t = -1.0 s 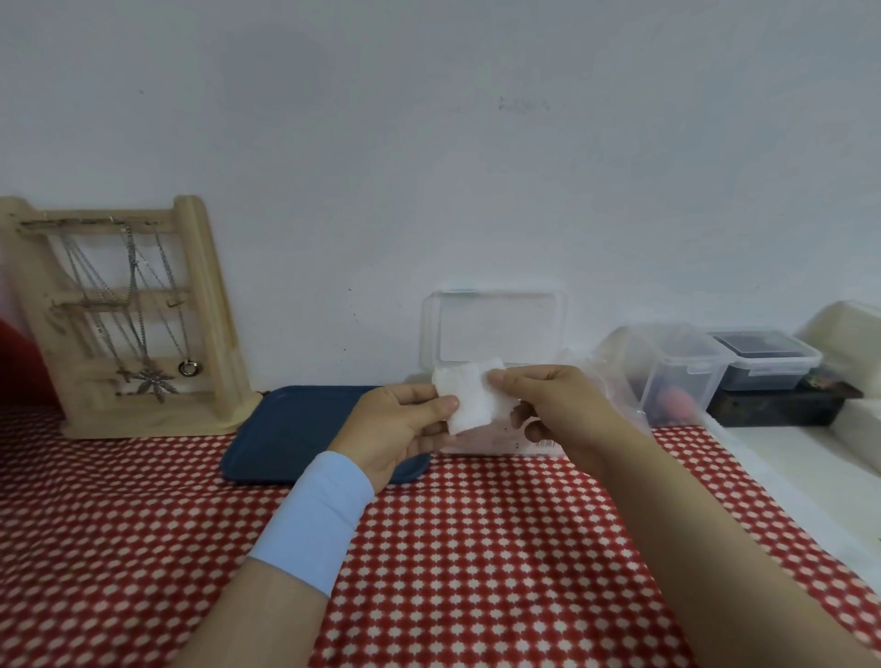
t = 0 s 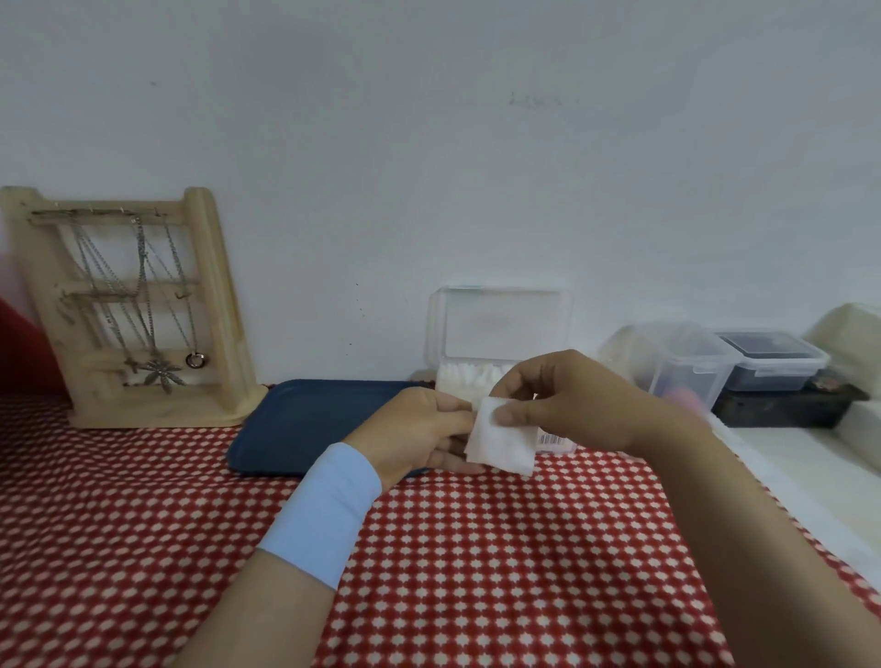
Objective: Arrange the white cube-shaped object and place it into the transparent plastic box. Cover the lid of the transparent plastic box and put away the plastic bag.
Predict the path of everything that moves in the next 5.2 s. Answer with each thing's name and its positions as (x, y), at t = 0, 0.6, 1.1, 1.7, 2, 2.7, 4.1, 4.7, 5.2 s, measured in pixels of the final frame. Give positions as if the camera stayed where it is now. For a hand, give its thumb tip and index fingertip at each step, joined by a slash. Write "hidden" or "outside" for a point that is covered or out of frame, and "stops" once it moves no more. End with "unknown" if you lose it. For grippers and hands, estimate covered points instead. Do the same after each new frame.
white cotton pad stack: (502, 437) (492, 420) (485, 405) (545, 400) hidden hidden hidden hidden hidden
transparent plastic box with hinged lid: (496, 369) (496, 369) (496, 369) (496, 369) (496, 369) (496, 369) (496, 369) (511, 385) (504, 407)
clear plastic bag: (618, 385) (618, 385) (618, 385) (638, 407) (654, 418) (667, 389) stops
left hand: (483, 422)/(496, 427) (488, 416)/(493, 417) (483, 417)/(480, 391) (553, 383)/(554, 395) (549, 397)/(542, 399) (546, 398)/(544, 400) (494, 389)/(489, 358) (449, 286)/(448, 254) (480, 415)/(478, 374)
right hand: (495, 411)/(490, 406) (482, 388)/(484, 365) (491, 393)/(493, 410) (585, 351)/(586, 343) (582, 377)/(590, 392) (561, 393)/(578, 384) (510, 390)/(515, 365) (569, 320)/(562, 273) (529, 417)/(520, 372)

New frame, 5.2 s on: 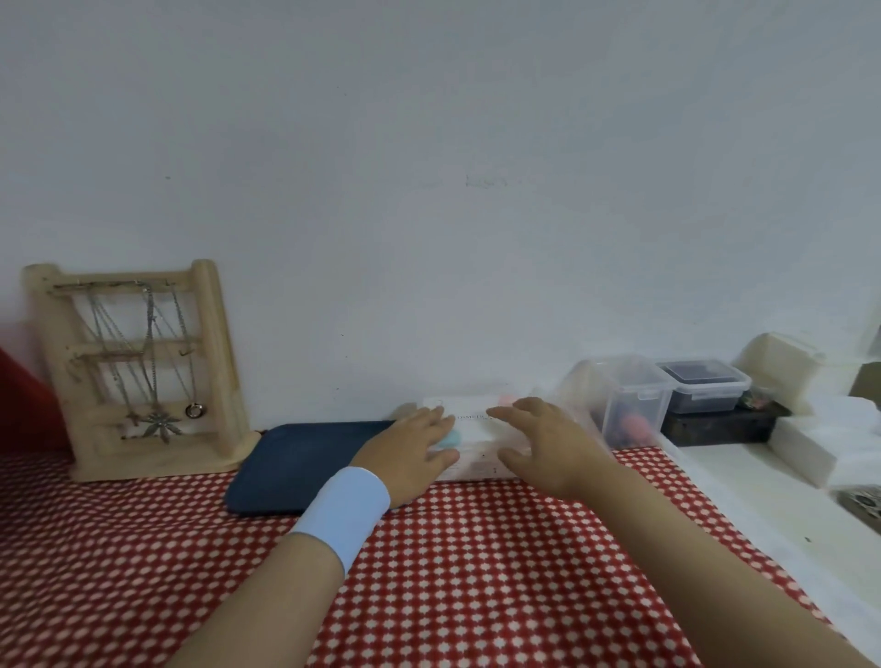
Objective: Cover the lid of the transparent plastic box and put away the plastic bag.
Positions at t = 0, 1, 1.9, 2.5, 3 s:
clear plastic bag: (575, 416) (582, 435) (488, 400) (254, 432) (250, 454)
left hand: (454, 446)/(453, 410) (515, 415)/(514, 391) (455, 361)/(457, 363) (305, 414)/(311, 392) (289, 453)/(300, 416)
right hand: (497, 446)/(488, 406) (604, 412)/(599, 415) (501, 385)/(495, 351) (377, 400)/(385, 387) (365, 446)/(355, 393)

